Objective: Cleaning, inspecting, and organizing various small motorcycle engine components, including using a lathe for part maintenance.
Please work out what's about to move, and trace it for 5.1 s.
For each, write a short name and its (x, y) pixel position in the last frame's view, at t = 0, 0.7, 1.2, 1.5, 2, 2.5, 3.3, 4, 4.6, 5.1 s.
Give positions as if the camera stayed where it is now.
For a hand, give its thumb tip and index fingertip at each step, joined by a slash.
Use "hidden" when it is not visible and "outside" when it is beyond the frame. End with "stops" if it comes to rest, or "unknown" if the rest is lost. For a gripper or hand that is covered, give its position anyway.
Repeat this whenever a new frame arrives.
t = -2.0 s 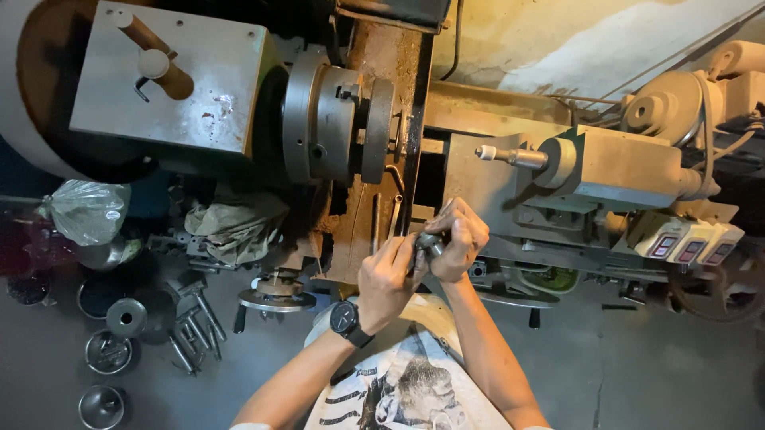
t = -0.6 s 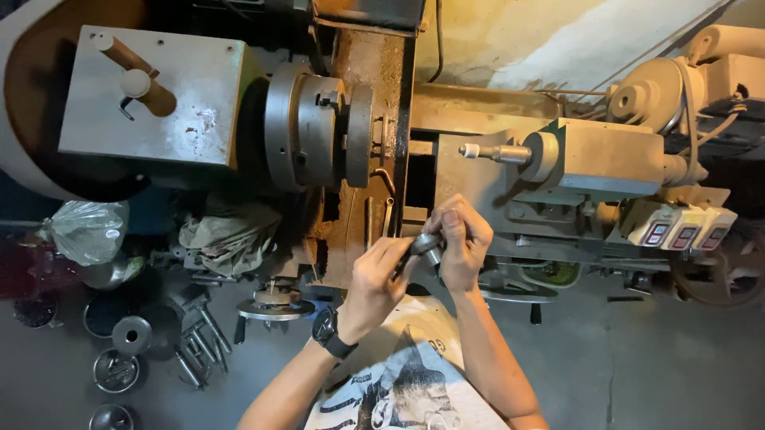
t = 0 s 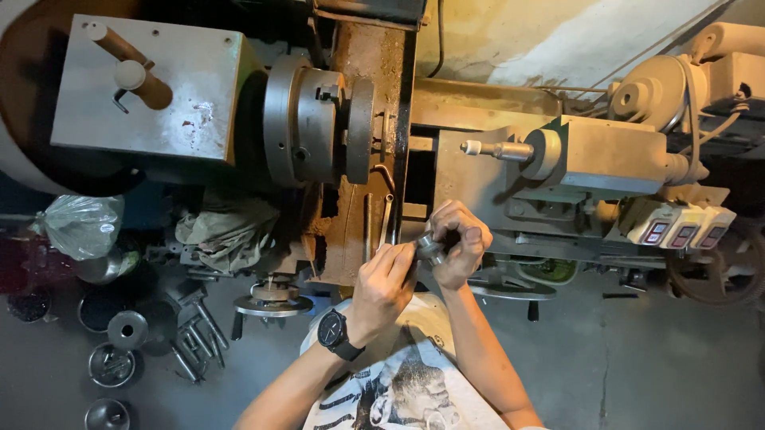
steel connecting rod: (421, 252) (392, 253) (410, 233) (407, 252) (210, 299) (150, 318) (164, 337) (164, 338) (186, 346) (157, 354)
short steel crank pin: (436, 257) (405, 252) (436, 229) (438, 242) (214, 285) (166, 297) hidden hidden hidden hidden
grey cleaning rag: (227, 234) (227, 234) (227, 234) (227, 234) (227, 234) (242, 283) (205, 339) (222, 301) (246, 321) (276, 340)
left hand: (409, 276)/(413, 244) (381, 262)/(384, 241) (394, 254)/(397, 239) (402, 277)/(401, 260) (225, 304)/(227, 302) (152, 326)/(131, 316) (147, 359)/(131, 362) (141, 367)/(133, 361) (165, 376)/(156, 371) (220, 371)/(222, 369)
right hand: (475, 229)/(441, 239) (397, 275)/(393, 235) (412, 252)/(415, 215) (417, 259)/(415, 229) (262, 222)/(256, 210) (222, 254)/(221, 232) (198, 383)/(126, 278) (223, 348)/(162, 294) (214, 365)/(198, 328) (266, 370)/(237, 325)

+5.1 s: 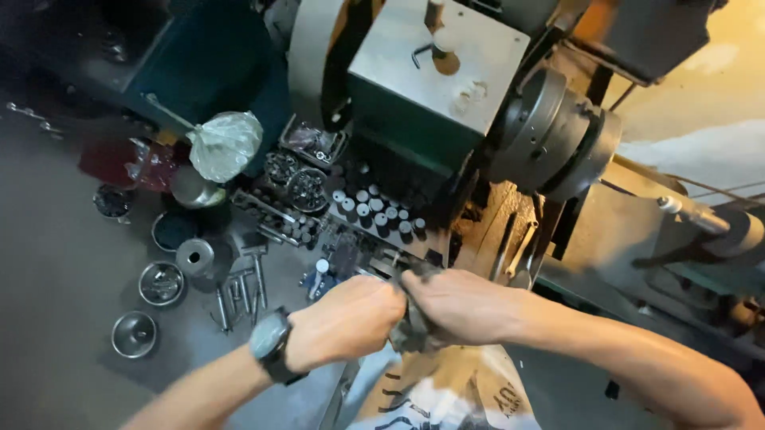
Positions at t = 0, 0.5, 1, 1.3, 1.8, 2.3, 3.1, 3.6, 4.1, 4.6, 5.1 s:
steel connecting rod: (346, 280) (301, 279) (366, 246) (447, 239) (553, 271) (619, 279) (607, 273) (604, 275) (585, 272) (582, 272) (557, 270)
short steel crank pin: hidden (316, 266) (381, 228) (462, 222) (559, 234) (579, 250) (616, 281) (614, 275) (584, 277) (599, 266) (570, 281)
grey cleaning rag: (414, 313) (453, 140) (377, 190) stops
left hand: (381, 319)/(382, 318) (312, 284)/(317, 293) (373, 252)/(373, 242) (449, 255)/(445, 230) (588, 331)/(576, 263) (658, 320)/(646, 238) (617, 280)/(607, 214) (633, 300)/(627, 231) (612, 282)/(599, 250) (583, 285)/(587, 268) (563, 278)/(558, 237)
right hand: (429, 334)/(411, 284) (449, 156)/(472, 101) (405, 191)/(398, 178) (473, 215)/(465, 232) (592, 227)/(568, 249) (647, 281)/(624, 303) (663, 273)/(633, 293) (658, 270)/(620, 286) (626, 265)/(591, 281) (647, 268)/(602, 268) (600, 264)/(567, 280)

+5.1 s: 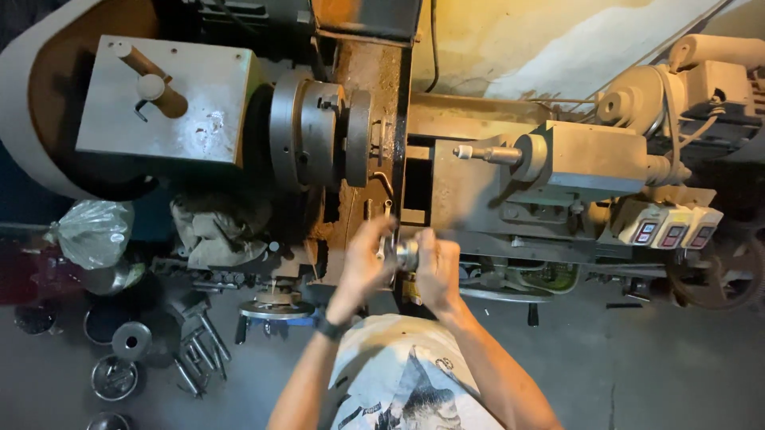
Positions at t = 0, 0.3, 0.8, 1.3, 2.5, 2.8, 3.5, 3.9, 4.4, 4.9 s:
steel connecting rod: (396, 248) (426, 258) (401, 233) (411, 269) (408, 217) (404, 210) (392, 236) (409, 253) (388, 239) (382, 218)
short steel crank pin: (408, 254) (405, 260) (401, 271) (407, 241) (405, 248) (404, 241) (400, 226) (400, 224) (390, 234) (387, 249)
left hand: (407, 253)/(389, 216) (430, 300)/(410, 217) (406, 227)/(358, 160) (438, 296)/(382, 197) (380, 267)/(376, 190) (377, 257)/(362, 180) (364, 240)/(355, 173) (381, 252)/(366, 185) (362, 240)/(346, 184) (372, 240)/(340, 166)
right hand: (424, 231)/(410, 253) (442, 231)/(428, 256) (423, 241)/(414, 264) (428, 222)/(420, 247) (431, 225)/(430, 250) (422, 216)/(423, 242) (422, 203)/(422, 230) (421, 201)/(424, 230) (409, 213)/(412, 236) (406, 220)/(403, 243)

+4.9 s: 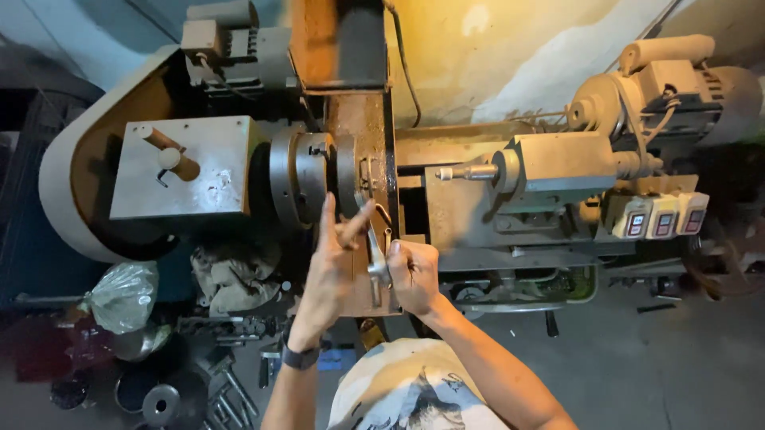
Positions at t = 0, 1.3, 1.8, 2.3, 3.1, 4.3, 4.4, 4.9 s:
steel connecting rod: (374, 245) hidden hidden (286, 317) (315, 396) hidden hidden hidden
hinged lathe chuck guard: (341, 43) (341, 43) (341, 43) outside (350, 140) hidden hidden hidden

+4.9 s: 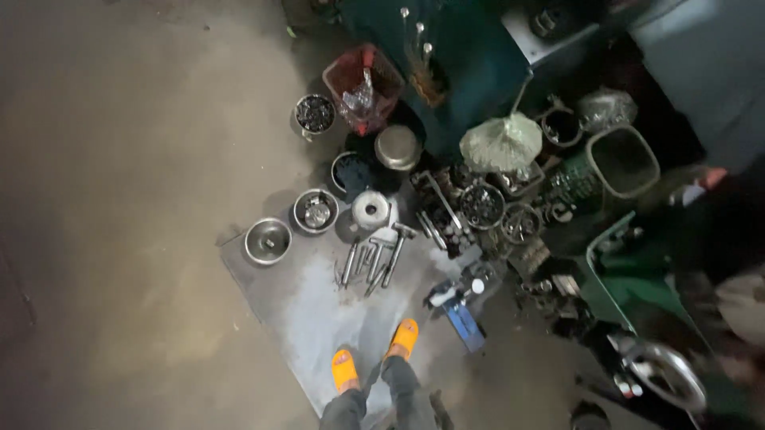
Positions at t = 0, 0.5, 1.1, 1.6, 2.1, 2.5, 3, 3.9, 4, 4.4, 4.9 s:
steel connecting rod: hidden (359, 284) (376, 261) (350, 249) (371, 250) (330, 258) (305, 221) (302, 213) stops
short steel crank pin: hidden hidden (386, 258) (356, 244) (380, 242) (351, 218) (337, 216) stops
shallow steel bowl: (397, 147) (397, 147) (397, 147) (397, 147) (397, 147) (397, 147) (397, 147) (397, 147) (405, 147) (393, 155) (341, 256)
small needle roller bearing: hidden hidden hidden hidden hidden hidden hidden hidden hidden (316, 304) (307, 266)

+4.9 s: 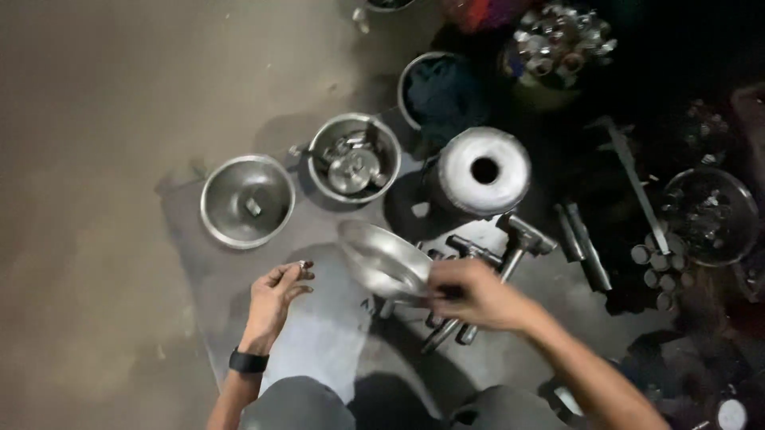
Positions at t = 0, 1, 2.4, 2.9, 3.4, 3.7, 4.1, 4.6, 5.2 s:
shallow steel bowl: (388, 263) (336, 250) stops
small needle roller bearing: (302, 265) hidden (288, 291) (292, 288) (288, 286) (296, 275) hidden hidden hidden
small dark cup: hidden hidden (315, 249) (328, 250) (328, 252) (334, 256) (354, 266) (628, 237) hidden
left hand: (296, 272)/(306, 269) (313, 310)/(320, 308) (295, 290)/(299, 290) (291, 290)/(298, 288) (288, 293)/(294, 286) (296, 285)/(298, 279) (346, 280)/(349, 271) (369, 276)/(371, 259) (371, 197)/(367, 188)
right hand: (436, 309)/(430, 295) (618, 241)/(628, 240) (332, 260)/(311, 250) (343, 262)/(322, 245) (344, 263)/(322, 245) (345, 267)/(328, 244) (359, 280)/(353, 253) (602, 246)/(618, 219) (602, 259)/(618, 243)

